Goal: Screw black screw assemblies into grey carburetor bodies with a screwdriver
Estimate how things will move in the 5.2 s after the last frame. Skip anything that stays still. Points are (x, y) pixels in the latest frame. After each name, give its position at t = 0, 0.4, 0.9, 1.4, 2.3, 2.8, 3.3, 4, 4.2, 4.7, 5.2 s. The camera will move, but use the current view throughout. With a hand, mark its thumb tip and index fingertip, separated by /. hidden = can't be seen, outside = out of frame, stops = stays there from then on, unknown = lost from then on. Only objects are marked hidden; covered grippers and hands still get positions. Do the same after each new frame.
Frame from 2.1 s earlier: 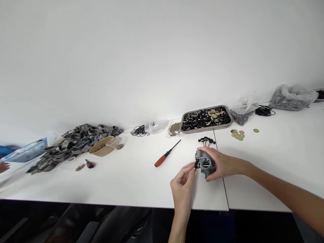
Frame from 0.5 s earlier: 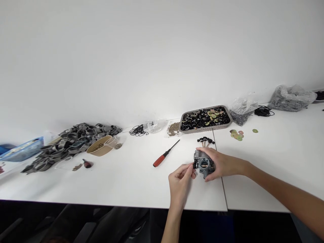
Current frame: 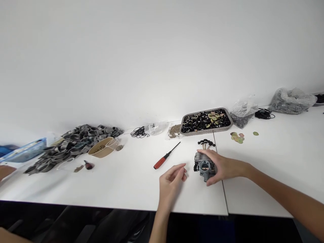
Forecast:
red-handled screwdriver: (165, 157) (166, 157) (144, 129) (146, 135) stops
round brass plate: (256, 134) (256, 134) (257, 134) (243, 138) (209, 148) (205, 159) (203, 166) stops
left hand: (184, 168)/(186, 165) (165, 159)/(164, 156) (140, 123)/(142, 128) (142, 129)/(142, 134) (145, 131)/(145, 135) stops
right hand: (207, 185)/(198, 150) (246, 123)/(245, 122) (254, 136)/(255, 134) unknown

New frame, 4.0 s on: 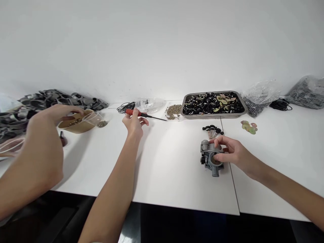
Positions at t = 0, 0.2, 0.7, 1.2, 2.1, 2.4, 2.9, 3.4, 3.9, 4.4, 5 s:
red-handled screwdriver: (142, 114) (141, 114) (142, 115) (141, 113) (193, 128) (189, 125) (189, 125) (188, 124) (187, 125) stops
small brass screw: hidden hidden hidden hidden (219, 144) (218, 141) (218, 143) (218, 143) (213, 146) (213, 146) (209, 154)
left hand: (138, 107)/(138, 112) (137, 107)/(138, 112) (137, 108)/(137, 112) (137, 105)/(137, 109) (189, 118)/(190, 122) (184, 115)/(186, 120) stops
right hand: (214, 155)/(217, 149) (214, 156)/(216, 150) (214, 156)/(216, 150) (213, 156)/(214, 149) (218, 148)/(213, 142) (220, 148)/(215, 142) (218, 147)/(215, 144) (219, 145)/(218, 145) stops

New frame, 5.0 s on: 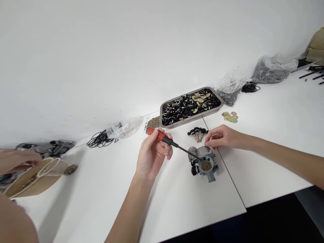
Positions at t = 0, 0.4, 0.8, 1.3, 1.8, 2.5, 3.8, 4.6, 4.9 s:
red-handled screwdriver: (167, 140) (166, 140) (162, 139) (166, 141) (173, 139) (216, 133) (214, 134) (193, 117) (183, 112)
small brass screw: (199, 159) (198, 159) (195, 160) (194, 161) (214, 157) hidden hidden (231, 146) (214, 142)
left hand: (159, 129)/(164, 133) (158, 130)/(163, 132) (155, 129)/(160, 133) (159, 129)/(164, 133) (166, 128)/(170, 131) (223, 132)/(219, 131) (223, 130)/(218, 130) (193, 110)/(198, 111) (179, 101)/(186, 105)

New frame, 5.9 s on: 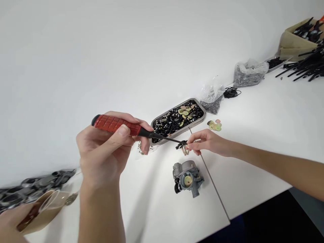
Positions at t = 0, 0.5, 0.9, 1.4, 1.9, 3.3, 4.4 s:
red-handled screwdriver: (134, 130) (113, 136) (99, 140) (103, 144) (90, 163) (146, 150) (133, 162)
small brass screw: (187, 144) (169, 161) (165, 174) (161, 185) (108, 211) (145, 199) (133, 203)
left hand: (131, 128)/(140, 127) (117, 125)/(132, 130) (106, 133)/(108, 135) (112, 137)/(117, 144) unknown
right hand: (187, 149)/(188, 151) (187, 161)/(190, 162) (188, 166)/(191, 168) (187, 181)/(184, 179) (193, 203)/(172, 181) (185, 196)/(173, 189) (187, 195)/(175, 187)

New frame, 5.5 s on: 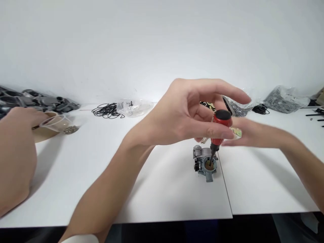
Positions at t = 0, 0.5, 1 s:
left hand: (234, 136)/(248, 109) (231, 132)/(242, 96) (227, 135)/(237, 78)

